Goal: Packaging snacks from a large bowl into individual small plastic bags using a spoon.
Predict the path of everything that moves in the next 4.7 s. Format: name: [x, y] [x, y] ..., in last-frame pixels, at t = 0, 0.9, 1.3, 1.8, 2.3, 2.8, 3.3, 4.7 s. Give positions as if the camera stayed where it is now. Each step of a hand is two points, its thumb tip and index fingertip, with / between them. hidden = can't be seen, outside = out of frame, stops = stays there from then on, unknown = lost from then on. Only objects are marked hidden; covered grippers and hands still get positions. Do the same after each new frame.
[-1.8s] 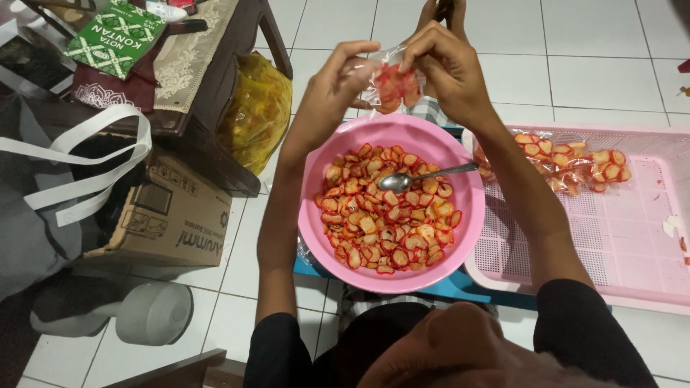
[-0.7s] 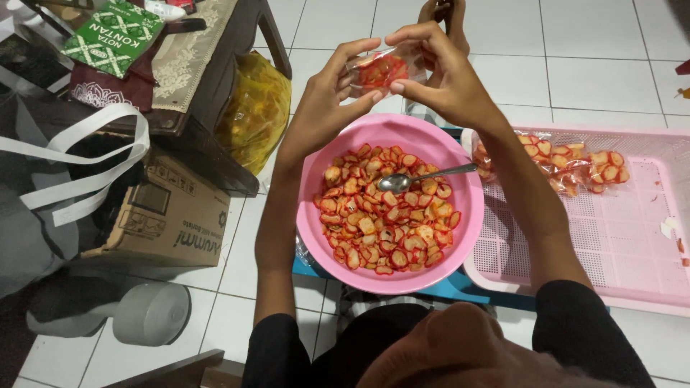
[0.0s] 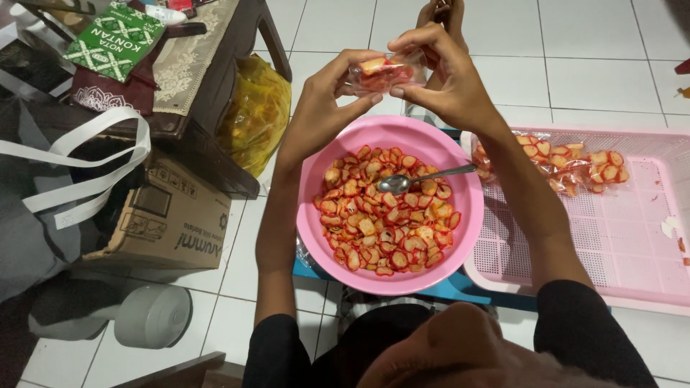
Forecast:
small clear plastic bag of snacks: [385, 74] [381, 98] [376, 87] [383, 94] [381, 90] [378, 92] [375, 97] [633, 150]
left hand: [380, 102]/[381, 59] [362, 78]/[380, 77] [364, 85]/[363, 56] [377, 107]/[367, 58] [377, 110]/[370, 93] [382, 119]/[373, 91] [381, 123]/[376, 97] [334, 73]/[327, 43]
right hand: [393, 93]/[397, 47] [392, 105]/[387, 94] [409, 76]/[392, 60] [383, 106]/[376, 84] [385, 103]/[383, 78] [386, 93]/[388, 78] [385, 107]/[386, 87] [639, 135]/[642, 134]

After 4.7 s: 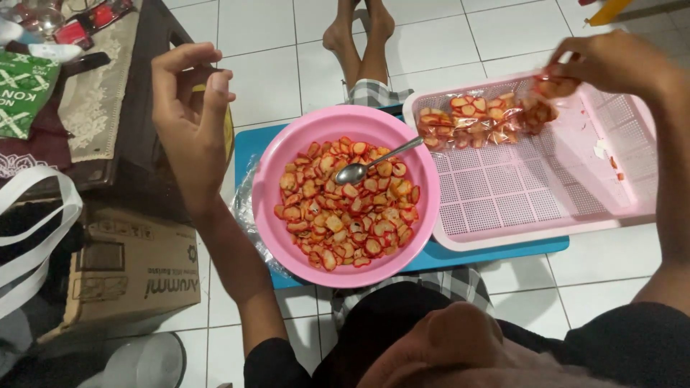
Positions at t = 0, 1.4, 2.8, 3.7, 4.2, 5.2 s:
small clear plastic bag of snacks: [553, 85] [534, 101] stops
left hand: [225, 79]/[205, 48] [231, 88]/[218, 60] outside outside outside [290, 105]/[265, 50]
right hand: [558, 68]/[561, 66] [549, 97]/[566, 101] [234, 192]/[221, 191] [246, 195]/[241, 199] [222, 193]/[217, 196] [316, 83]/[306, 70]

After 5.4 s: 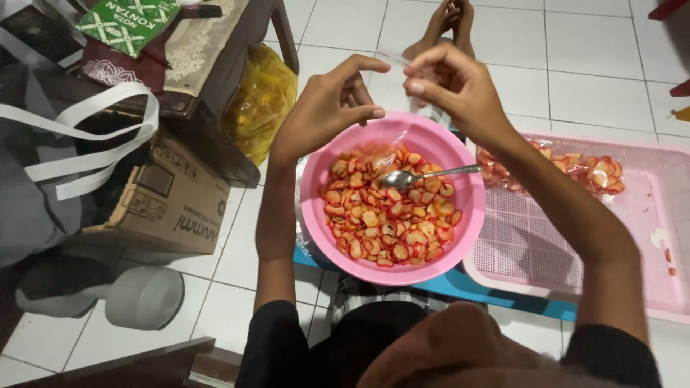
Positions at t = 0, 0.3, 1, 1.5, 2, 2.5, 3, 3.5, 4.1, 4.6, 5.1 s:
small clear zip plastic bag: [390, 108] [390, 107] [401, 100] [396, 117] [401, 128] [404, 131] [405, 139] [405, 142] [409, 142] [406, 143] [401, 141]
left hand: [381, 120]/[389, 67] [380, 117]/[384, 72] [387, 112]/[387, 90] [393, 115]/[386, 112] [405, 120]/[397, 124] [414, 121]/[412, 126] [418, 126]/[419, 123] [417, 121]/[409, 129] [418, 136]/[420, 128] [419, 140]/[420, 127] [419, 127]/[416, 127]
right hand: [412, 88]/[413, 70] [412, 83]/[417, 57] [425, 80]/[426, 52] [420, 94]/[423, 61] [439, 112]/[437, 72] [447, 123]/[441, 108] [447, 130]/[444, 117] [446, 118]/[447, 113] [448, 123]/[448, 116] [442, 141]/[429, 129] [433, 139]/[421, 136]

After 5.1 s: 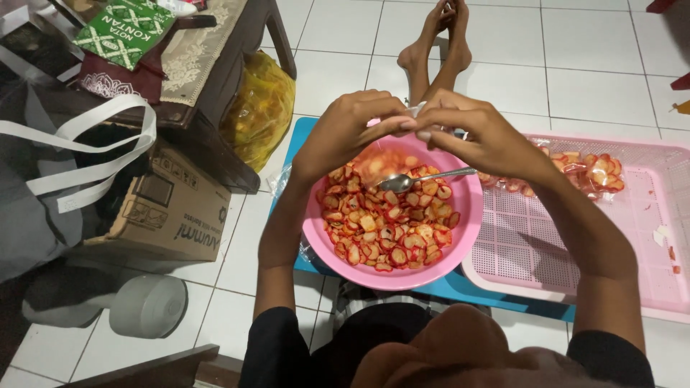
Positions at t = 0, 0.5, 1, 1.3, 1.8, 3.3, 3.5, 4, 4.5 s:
small clear zip plastic bag: [394, 142] [396, 97] [408, 102] [402, 104] [412, 95] [414, 103] [412, 99] [408, 97] [404, 100]
left hand: [410, 127]/[408, 128] [410, 125]/[401, 64] [409, 148]/[413, 69] [415, 160]/[408, 61] [397, 103]/[397, 56] [411, 132]/[414, 78] [406, 130]/[408, 74] [400, 125]/[402, 68] [400, 127]/[401, 73]
right hand: [426, 139]/[414, 137] [442, 121]/[408, 110] [441, 119]/[405, 113] [440, 116]/[405, 114] [431, 120]/[401, 120] [411, 139]/[404, 124] [413, 134]/[403, 121] [411, 134]/[395, 111] [399, 137]/[394, 118]

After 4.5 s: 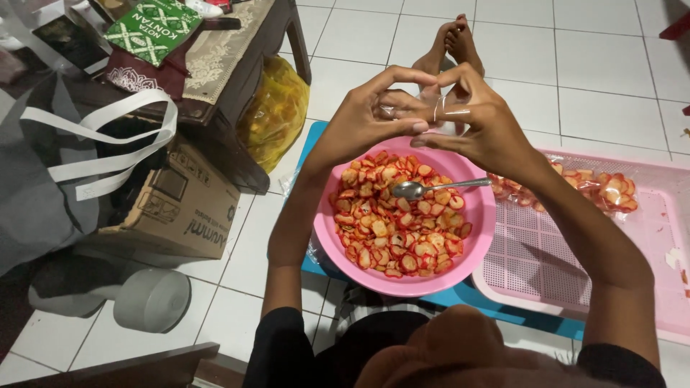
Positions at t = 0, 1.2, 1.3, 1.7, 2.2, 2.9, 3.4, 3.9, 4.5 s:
small clear zip plastic bag: [429, 108] [432, 93] [431, 86] [415, 96] [411, 102] [416, 92] [410, 83] [432, 100] [429, 105]
left hand: [425, 134]/[430, 82] [421, 113]/[410, 55] [429, 129]/[414, 43] [409, 118]/[425, 61] [413, 120]/[424, 64] [405, 108]/[408, 59] [400, 102]/[397, 48] [420, 124]/[433, 75] [415, 127]/[427, 83]
right hand: [420, 144]/[417, 125] [429, 131]/[419, 92] [429, 119]/[420, 82] [417, 113]/[408, 105] [426, 113]/[420, 108] [466, 94]/[441, 76] [474, 140]/[468, 117] [439, 137]/[417, 123] [445, 128]/[425, 110]

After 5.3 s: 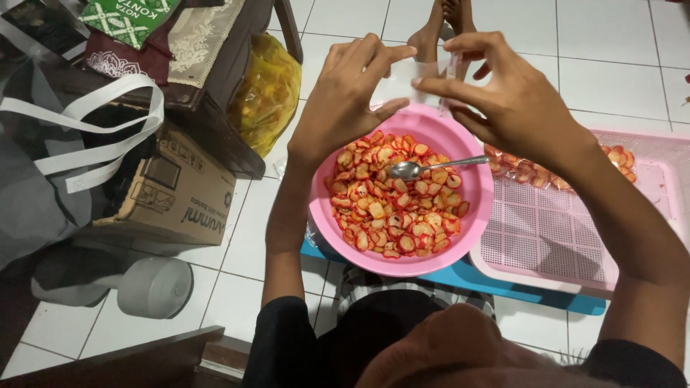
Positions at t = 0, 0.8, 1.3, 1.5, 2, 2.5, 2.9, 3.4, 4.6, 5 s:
small clear zip plastic bag: [415, 84] [388, 81] [391, 85] [392, 84] [400, 84] [401, 80] [383, 144] [376, 153] [374, 154] [377, 165]
metal spoon: [429, 167] [421, 167] [428, 178] [408, 176] [415, 163] [447, 143] [457, 135] [445, 118] [451, 134] [422, 135]
left hand: [406, 104]/[412, 52] [375, 81]/[352, 43] [379, 81]/[356, 50] [383, 86]/[362, 49] [393, 87]/[371, 52] [388, 89]/[376, 60] [380, 155]/[375, 120] [383, 179]/[369, 137] [372, 180]/[359, 138] [386, 185]/[368, 145]
right hand: [451, 102]/[424, 84] [447, 177]/[433, 156] [452, 180]/[435, 166] [430, 182]/[418, 169] [452, 175]/[430, 158] [489, 153]/[470, 139] [502, 145]/[480, 127] [486, 126]/[463, 111] [490, 147]/[464, 128] [462, 144]/[436, 129]

